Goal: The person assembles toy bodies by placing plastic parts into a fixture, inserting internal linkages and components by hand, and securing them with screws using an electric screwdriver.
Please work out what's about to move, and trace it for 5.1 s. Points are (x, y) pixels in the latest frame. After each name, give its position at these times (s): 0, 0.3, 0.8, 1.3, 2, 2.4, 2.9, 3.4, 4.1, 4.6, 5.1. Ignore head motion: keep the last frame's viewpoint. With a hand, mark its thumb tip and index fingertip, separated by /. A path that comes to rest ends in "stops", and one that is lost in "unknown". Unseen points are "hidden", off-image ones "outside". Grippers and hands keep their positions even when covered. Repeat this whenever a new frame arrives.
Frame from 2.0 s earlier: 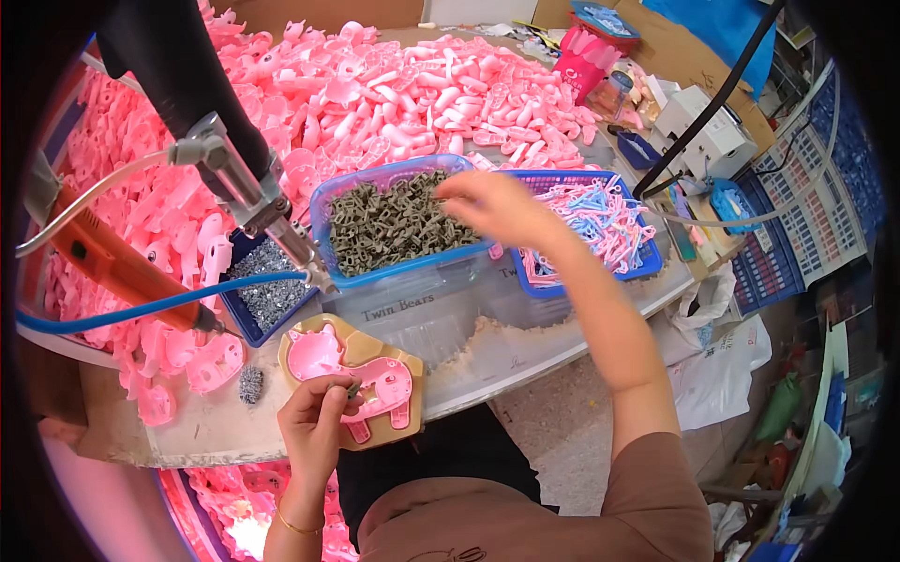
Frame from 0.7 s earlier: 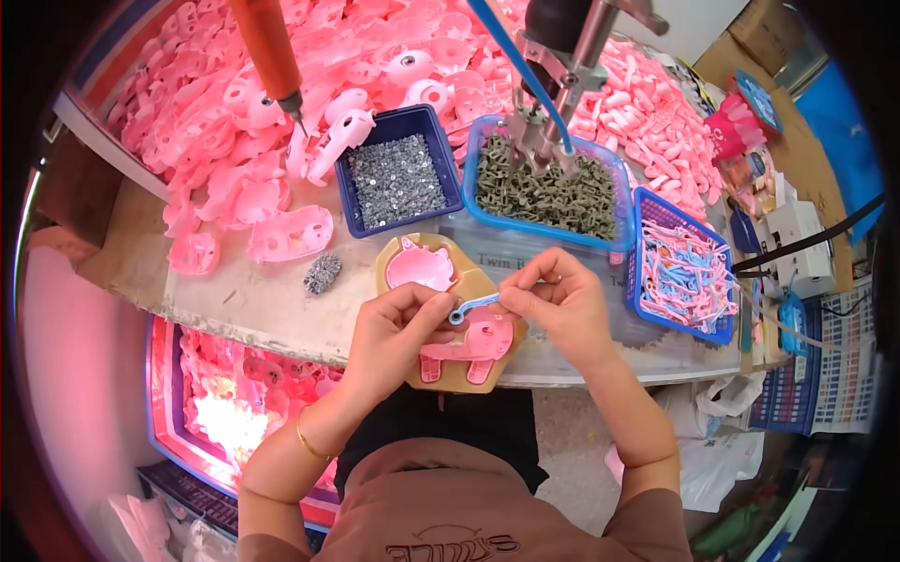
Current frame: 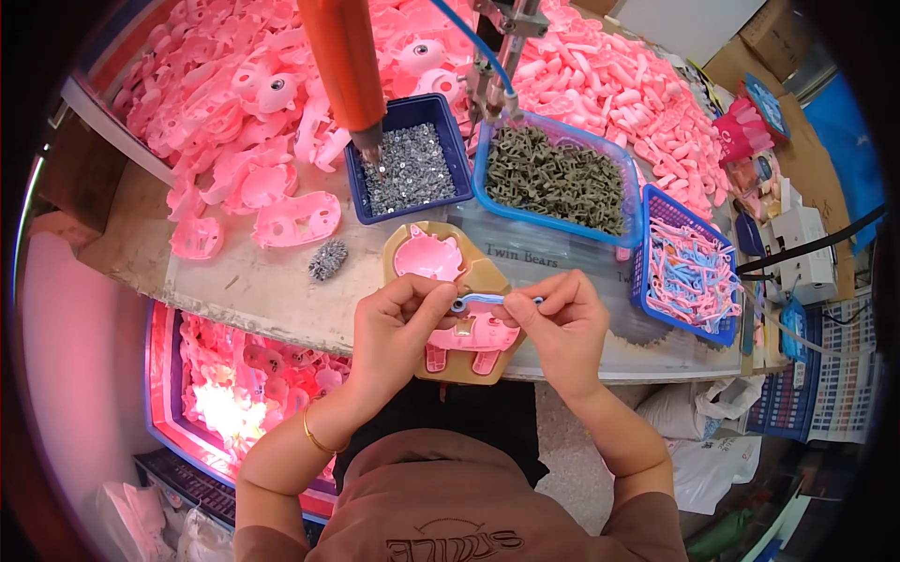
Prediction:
blue plastic linkage: (481, 299) (479, 300) (470, 326) (461, 323) (447, 313) (457, 320) (460, 315) (465, 320) stops
small olive-green plastic part: (457, 302) (457, 304) (453, 327) (442, 321) hidden hidden hidden (435, 314) (435, 314) (435, 314) hidden
orange electric screwdriver: (342, 63) (342, 63) (342, 63) (342, 63) (342, 63) (342, 63) (342, 63) (307, 15) (497, 68) (514, 80) (563, 115)
left hand: (443, 285)/(452, 292) (441, 293)/(452, 296) (444, 304)/(452, 313) (404, 281)/(412, 274) (426, 353)/(441, 320) (425, 354)/(437, 323) (423, 353)/(435, 320) (403, 296)/(407, 274) (399, 187)/(394, 183) (444, 245)/(444, 230) (468, 299)/(466, 275)
right hand: (514, 301)/(541, 311) (514, 303)/(540, 314) (490, 329)/(491, 307) (463, 330)/(464, 312) (460, 325)/(463, 311) (484, 334)/(488, 320) (486, 325)/(489, 317) (262, 35)/outside (423, 132)/(438, 82) (429, 152)/(426, 114) (456, 182)/(447, 138)

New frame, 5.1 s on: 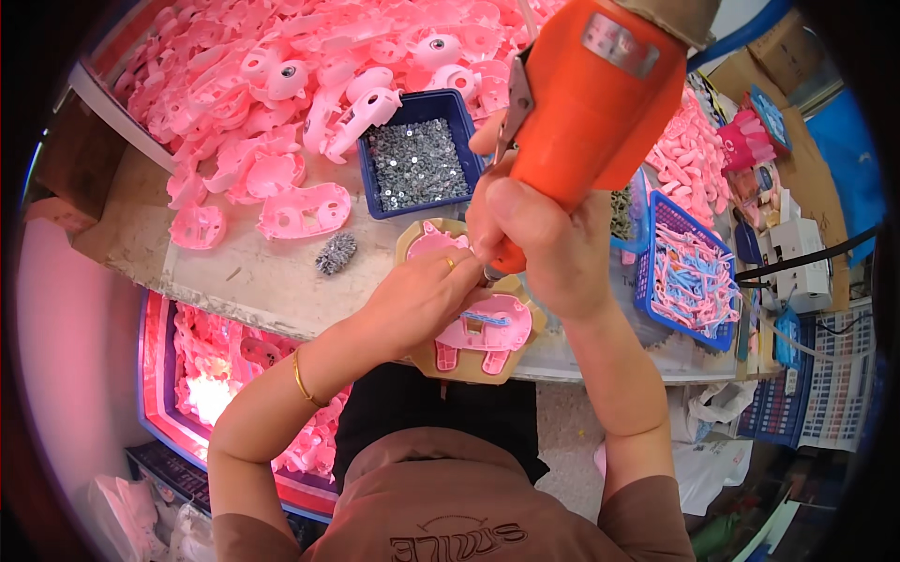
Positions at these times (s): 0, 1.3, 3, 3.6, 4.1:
pink toy body shell: (481, 316) (476, 302) (482, 311) (293, 387) hidden
blue plastic linkage: (485, 319) (485, 319) (485, 319) (320, 408) hidden
orange electric screwdriver: (584, 119) (583, 212) hidden outside outside
black auto-feed screwdriver: (546, 62) (546, 62) (617, 112) (522, 6) (522, 6)
left hand: (478, 297)/(477, 272) (474, 345)/(484, 319) (457, 354)/(466, 316) (270, 434)/(265, 409) (342, 405)/(340, 361)
right hand: (491, 181)/(479, 135) (514, 250)/(523, 220) (487, 153)/(520, 58) (670, 85)/(660, 91) (630, 159)/(637, 150)

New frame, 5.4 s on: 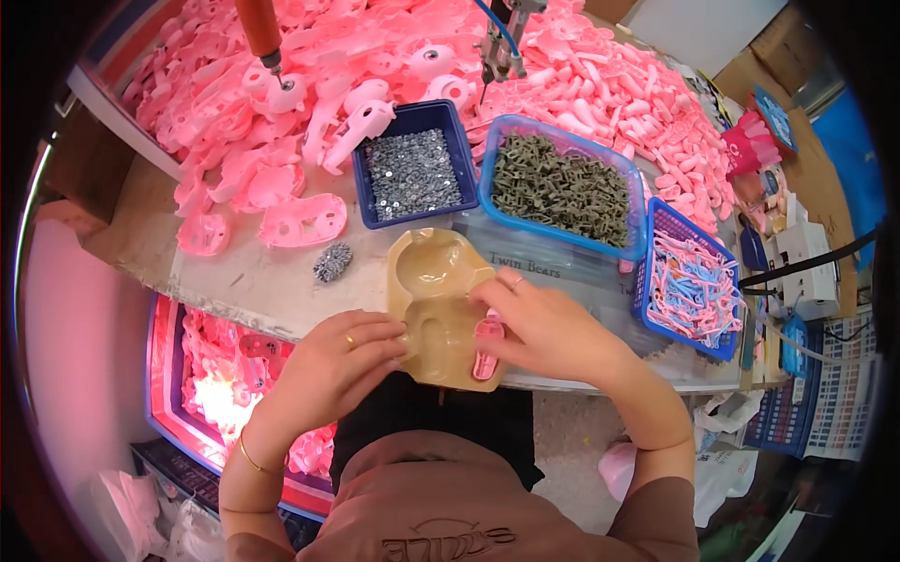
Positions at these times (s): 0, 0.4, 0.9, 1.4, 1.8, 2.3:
pink toy leg: (488, 346) (484, 371) stops
pink toy leg: hidden (443, 344) (436, 347) (437, 370) stops
pink toy body shell: (302, 221) (302, 221) (293, 225) (439, 320) (467, 319) (458, 318)
left hand: (391, 365)/(400, 348) (300, 267)/(301, 246) (274, 269)/(272, 256) (388, 373)/(409, 350) (435, 372)/(455, 347) (441, 357)/(444, 291)
right hand: (479, 344)/(477, 315) (432, 346)/(431, 327) (450, 345)/(452, 330) (525, 329)/(526, 318) (518, 337)/(525, 316) (501, 364)/(499, 316)

